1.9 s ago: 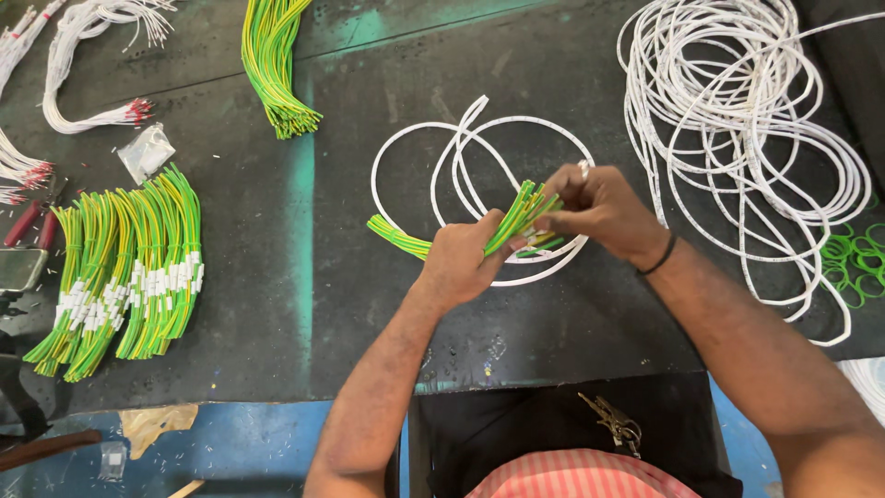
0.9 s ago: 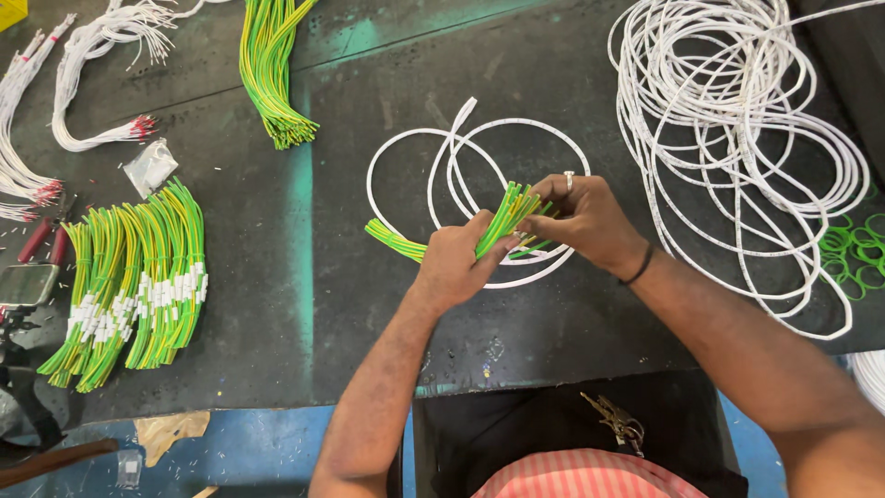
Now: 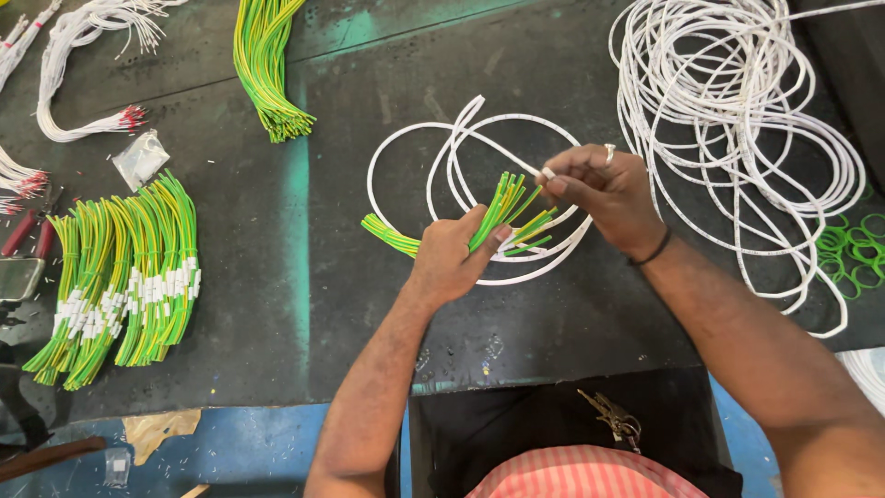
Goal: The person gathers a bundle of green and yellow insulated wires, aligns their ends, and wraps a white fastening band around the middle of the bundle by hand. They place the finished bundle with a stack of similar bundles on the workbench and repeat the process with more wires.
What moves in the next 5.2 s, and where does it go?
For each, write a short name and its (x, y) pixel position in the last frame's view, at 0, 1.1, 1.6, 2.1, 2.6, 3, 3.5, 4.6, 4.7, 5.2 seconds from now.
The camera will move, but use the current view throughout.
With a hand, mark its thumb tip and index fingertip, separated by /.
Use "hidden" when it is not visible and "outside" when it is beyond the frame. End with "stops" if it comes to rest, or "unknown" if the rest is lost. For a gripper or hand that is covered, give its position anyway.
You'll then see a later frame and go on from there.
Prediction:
right hand: (558, 187)/(552, 175) (556, 198)/(550, 192) (544, 189)/(548, 172) (555, 184)/(553, 179) (548, 195)/(545, 182) (559, 207)/(542, 196) (569, 184)/(549, 171) (540, 192)/(541, 176) (542, 192)/(545, 177) (530, 227)/(528, 215)

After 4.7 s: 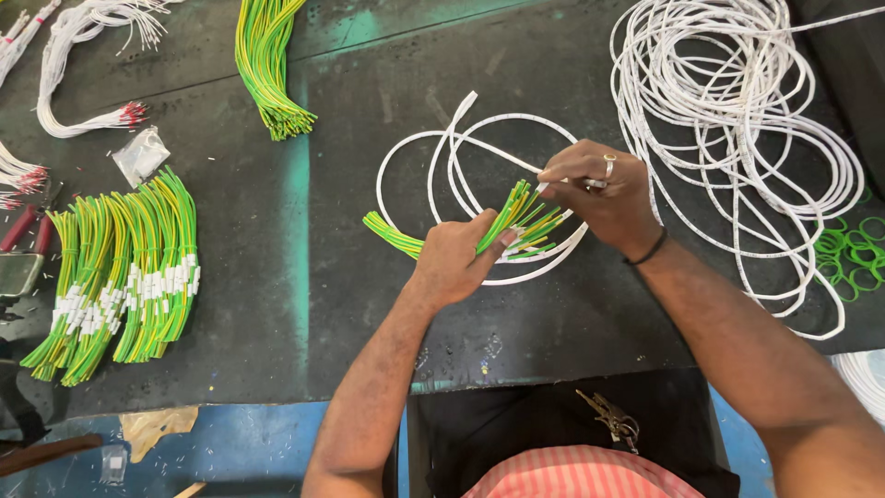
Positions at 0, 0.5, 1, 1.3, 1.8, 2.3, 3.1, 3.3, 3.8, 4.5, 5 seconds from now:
left hand: (514, 236)/(489, 236) (511, 236)/(492, 215) (512, 233)/(496, 218) (514, 233)/(498, 222) (513, 235)/(498, 220) (517, 235)/(495, 232) (513, 236)/(496, 219) (513, 236)/(497, 219) (515, 235)/(495, 230) (525, 241)/(504, 233) (526, 250)/(502, 237)
right hand: (543, 193)/(545, 177) (530, 227)/(528, 215) (555, 180)/(546, 167) (552, 183)/(553, 174) (546, 192)/(545, 181) (550, 191)/(547, 178) (566, 180)/(553, 166) (560, 184)/(553, 175) (550, 195)/(545, 188) (546, 204)/(544, 201) (533, 232)/(526, 228)

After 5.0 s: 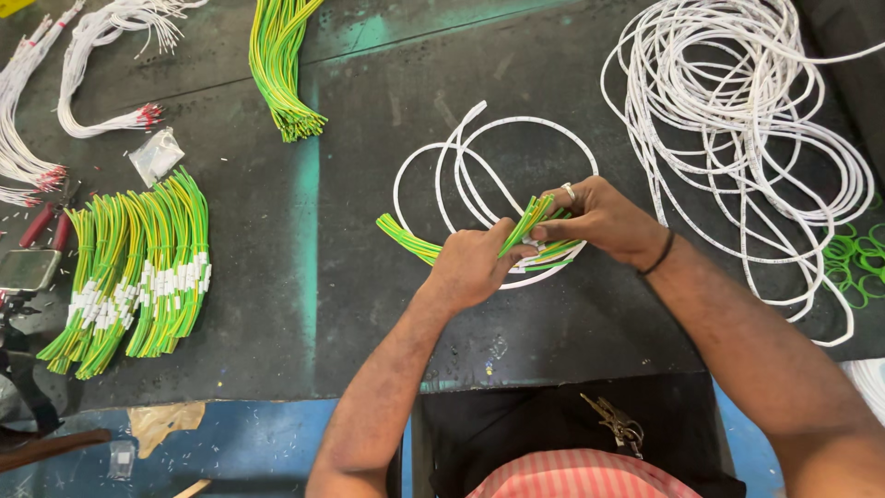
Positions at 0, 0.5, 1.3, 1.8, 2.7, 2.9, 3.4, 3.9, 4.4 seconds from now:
left hand: (532, 253)/(508, 239) (522, 234)/(501, 233) (517, 233)/(497, 235) (514, 235)/(496, 236) (521, 241)/(504, 238) (524, 244)/(504, 240) (520, 237)/(502, 232) stops
right hand: (539, 234)/(532, 230) (542, 211)/(536, 214) (589, 171)/(572, 156) (563, 191)/(562, 182) (576, 199)/(565, 198) (564, 208)/(558, 178) (546, 210)/(564, 204) (572, 182)/(567, 177) (563, 190)/(558, 182)

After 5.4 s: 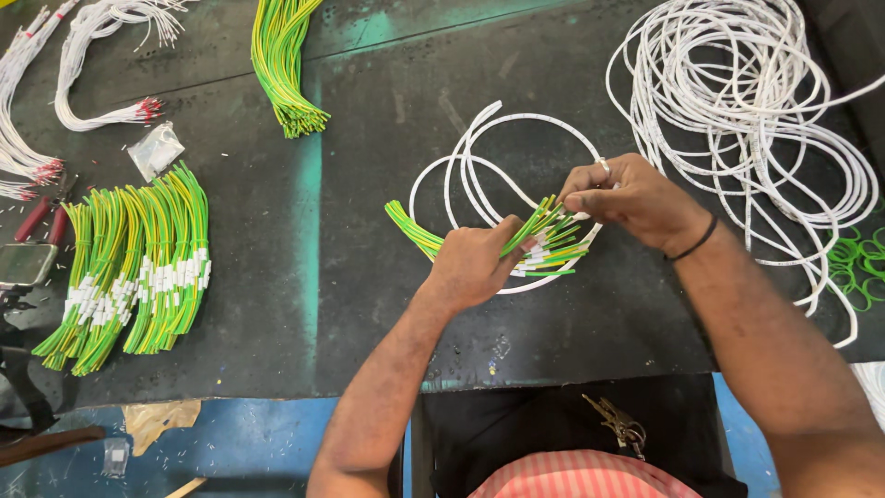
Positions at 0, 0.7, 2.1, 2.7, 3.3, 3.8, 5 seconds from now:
right hand: (569, 203)/(565, 212) (545, 241)/(539, 231) (564, 207)/(560, 201) (580, 183)/(567, 169) (575, 185)/(561, 169) (582, 172)/(579, 163) (543, 235)/(544, 235)

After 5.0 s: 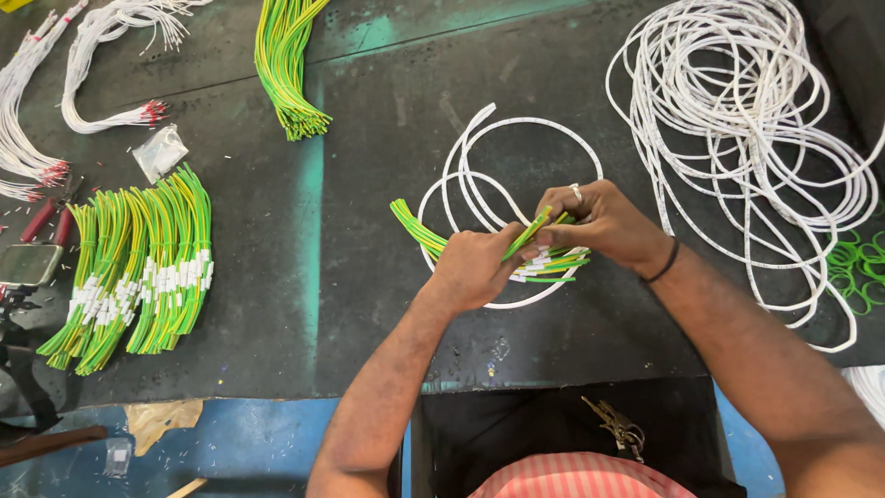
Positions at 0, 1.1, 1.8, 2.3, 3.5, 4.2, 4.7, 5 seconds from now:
right hand: (543, 238)/(544, 237) (588, 183)/(576, 158) (562, 202)/(562, 191) (557, 218)/(553, 215) (566, 206)/(565, 193) (557, 219)/(557, 216) (562, 210)/(551, 195) (573, 199)/(564, 186)

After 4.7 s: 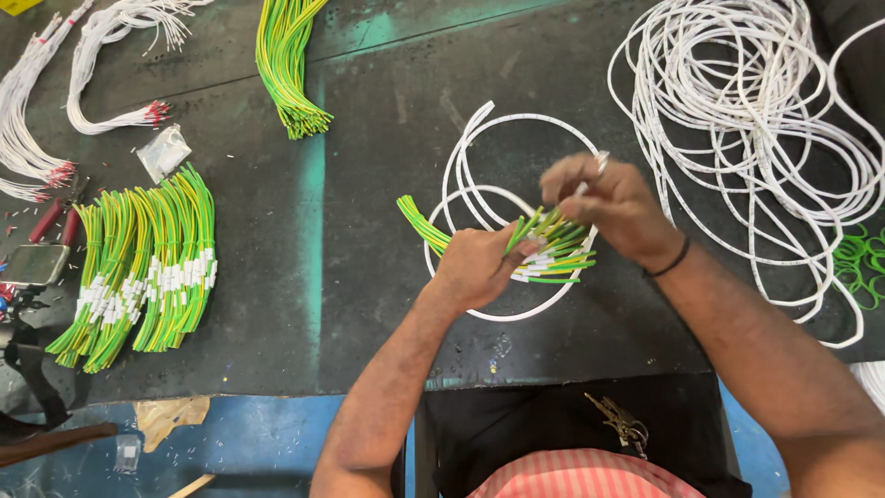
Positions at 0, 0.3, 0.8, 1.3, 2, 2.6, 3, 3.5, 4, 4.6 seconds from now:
right hand: (564, 206)/(552, 191) (574, 195)/(565, 182) (556, 206)/(550, 196) (545, 242)/(542, 237) (577, 194)/(570, 168) (557, 215)/(550, 203) (547, 240)/(546, 228) (582, 190)/(575, 178) (558, 206)/(554, 195) (555, 212)/(545, 207)

